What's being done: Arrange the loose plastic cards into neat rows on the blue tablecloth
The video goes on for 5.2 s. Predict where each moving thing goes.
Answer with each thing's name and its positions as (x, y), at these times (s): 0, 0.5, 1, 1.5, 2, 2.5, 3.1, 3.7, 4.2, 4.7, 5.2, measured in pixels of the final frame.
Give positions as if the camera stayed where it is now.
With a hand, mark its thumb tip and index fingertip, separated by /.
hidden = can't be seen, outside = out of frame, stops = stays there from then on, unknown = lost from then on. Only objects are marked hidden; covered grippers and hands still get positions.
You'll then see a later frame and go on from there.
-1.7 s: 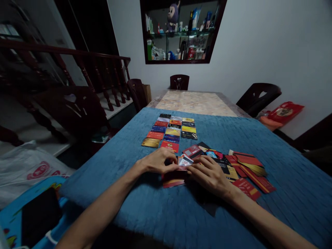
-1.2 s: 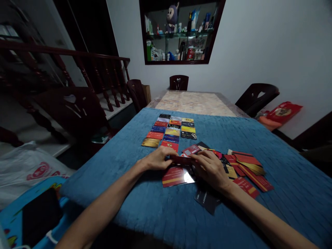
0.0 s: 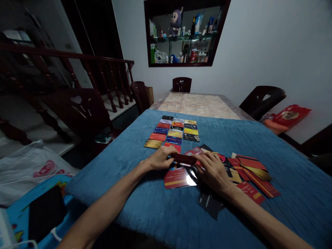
red plastic card: (184, 159) (184, 157) (185, 156) (185, 152) (183, 151) (172, 152) (166, 156) (167, 149) (162, 136) (160, 127) (160, 121)
left hand: (172, 159)/(178, 159) (172, 157)/(177, 156) (173, 156)/(180, 150) (176, 155)/(183, 145) (175, 154)/(181, 144) (155, 166)/(160, 152) (34, 229)/(41, 208) (91, 153)/(97, 144) (157, 144)/(163, 130) (157, 132)/(162, 123) (157, 126)/(161, 119)
right hand: (196, 162)/(190, 156) (193, 162)/(189, 152) (195, 161)/(191, 150) (196, 159)/(194, 147) (193, 158)/(191, 145) (186, 156)/(183, 143) (181, 160)/(179, 145) (182, 153)/(177, 141) (172, 143)/(169, 132) (168, 133)/(166, 125) (166, 126)/(166, 122)

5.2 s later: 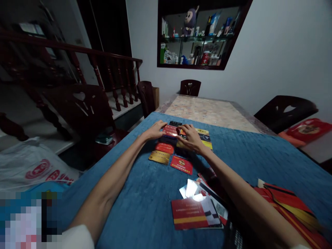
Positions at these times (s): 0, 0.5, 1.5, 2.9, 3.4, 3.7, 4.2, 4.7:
red plastic card: (171, 130) (172, 132) (172, 134) (177, 133) stops
left hand: (165, 133)/(169, 126) (166, 134)/(170, 132) (166, 133)/(168, 135) (170, 127)/(173, 127) (186, 132)/(188, 133) (198, 145)/(200, 148) (232, 190)/(234, 186) (236, 208)/(237, 196)
right hand: (176, 135)/(176, 130) (176, 136)/(176, 133) (178, 137)/(176, 135) (184, 119)/(180, 121) (203, 137)/(199, 139) (224, 159)/(216, 159) (252, 194)/(242, 187) (252, 210)/(242, 193)

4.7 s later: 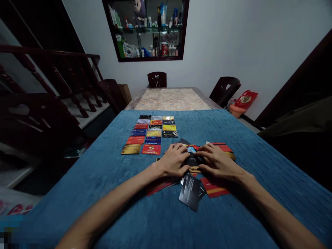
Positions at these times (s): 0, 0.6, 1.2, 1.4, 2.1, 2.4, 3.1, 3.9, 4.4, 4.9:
black plastic card: (192, 160) (194, 160) (193, 154) (192, 153) (189, 150) (188, 148) (187, 146) (187, 146) (172, 135) (152, 120)
left hand: (189, 167)/(190, 159) (188, 164)/(187, 161) (183, 155)/(186, 156) (181, 153)/(186, 154) (177, 151)/(185, 147) (175, 147)/(182, 144) (175, 146)/(182, 140) (177, 150)/(185, 139) (162, 140)/(171, 129) (145, 123)/(151, 117)
right hand: (199, 165)/(193, 156) (200, 164)/(193, 157) (201, 156)/(194, 155) (200, 155)/(194, 153) (199, 152)/(193, 147) (195, 152)/(193, 143) (194, 151)/(192, 140) (194, 152)/(193, 138) (179, 141)/(177, 130) (159, 124)/(156, 118)

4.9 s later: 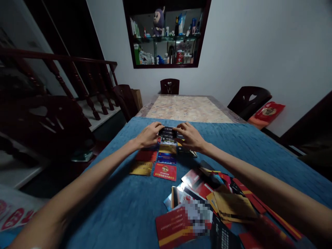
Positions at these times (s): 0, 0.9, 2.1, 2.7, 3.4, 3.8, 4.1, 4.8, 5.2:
black plastic card: (168, 133) (159, 126) (158, 126) (160, 128) stops
left hand: (159, 136)/(166, 129) (153, 127)/(157, 125) (152, 125)/(155, 124) (160, 130)/(162, 132) (199, 170)/(201, 171) (229, 203)/(227, 201) (241, 221)/(236, 212) (223, 206)/(220, 198) (213, 197)/(216, 196)
right hand: (175, 138)/(172, 130) (164, 128)/(161, 125) (164, 128)/(163, 127) (170, 129)/(168, 131) (205, 161)/(201, 162) (229, 186)/(224, 183) (237, 195)/(230, 192) (237, 211)/(228, 198) (238, 209)/(227, 197)

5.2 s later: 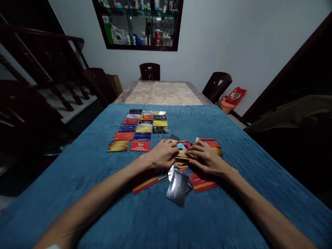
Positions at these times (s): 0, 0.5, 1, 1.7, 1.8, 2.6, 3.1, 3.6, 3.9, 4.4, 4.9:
gold plastic card: (183, 156) (183, 152) (182, 148) (184, 148) (185, 148) (185, 149) (185, 148) (187, 146) (186, 144) (180, 134) (171, 127)
left hand: (175, 158)/(177, 157) (173, 152)/(177, 155) (171, 150)/(180, 146) (172, 149)/(177, 147) (172, 149)/(178, 147) (174, 151)/(180, 148) (174, 150)/(180, 147) (174, 151)/(181, 142) (175, 150)/(181, 139) (167, 137)/(175, 126) (158, 131)/(166, 118)
right hand: (188, 161)/(183, 156) (193, 152)/(185, 148) (193, 150)/(187, 144) (191, 150)/(187, 146) (190, 151)/(186, 146) (192, 151)/(188, 143) (191, 150)/(188, 142) (191, 151)/(188, 139) (191, 149)/(189, 138) (185, 139)/(181, 126) (176, 132)/(172, 119)

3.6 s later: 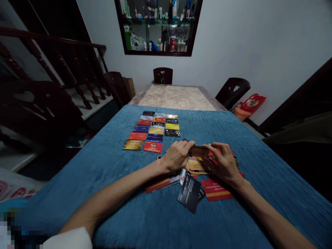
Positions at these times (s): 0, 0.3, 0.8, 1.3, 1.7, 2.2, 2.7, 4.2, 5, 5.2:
gold plastic card: (200, 151) (200, 149) (194, 138) (185, 130) (181, 132) (176, 136) (178, 140) (194, 153) (174, 142) (174, 142)
left hand: (187, 155)/(194, 146) (187, 153)/(195, 143) (181, 140)/(189, 130) (172, 133)/(181, 121) (169, 135)/(178, 126) (165, 140)/(173, 133) (169, 144)/(175, 139) (185, 159)/(189, 153) (167, 144)/(170, 142) (167, 145)/(169, 143)
right hand: (205, 156)/(203, 144) (205, 155)/(203, 143) (199, 143)/(196, 130) (190, 136)/(187, 123) (185, 138)/(183, 126) (180, 142)/(177, 131) (182, 145)/(178, 134) (199, 158)/(191, 147) (178, 146)/(176, 138) (178, 146)/(177, 138)

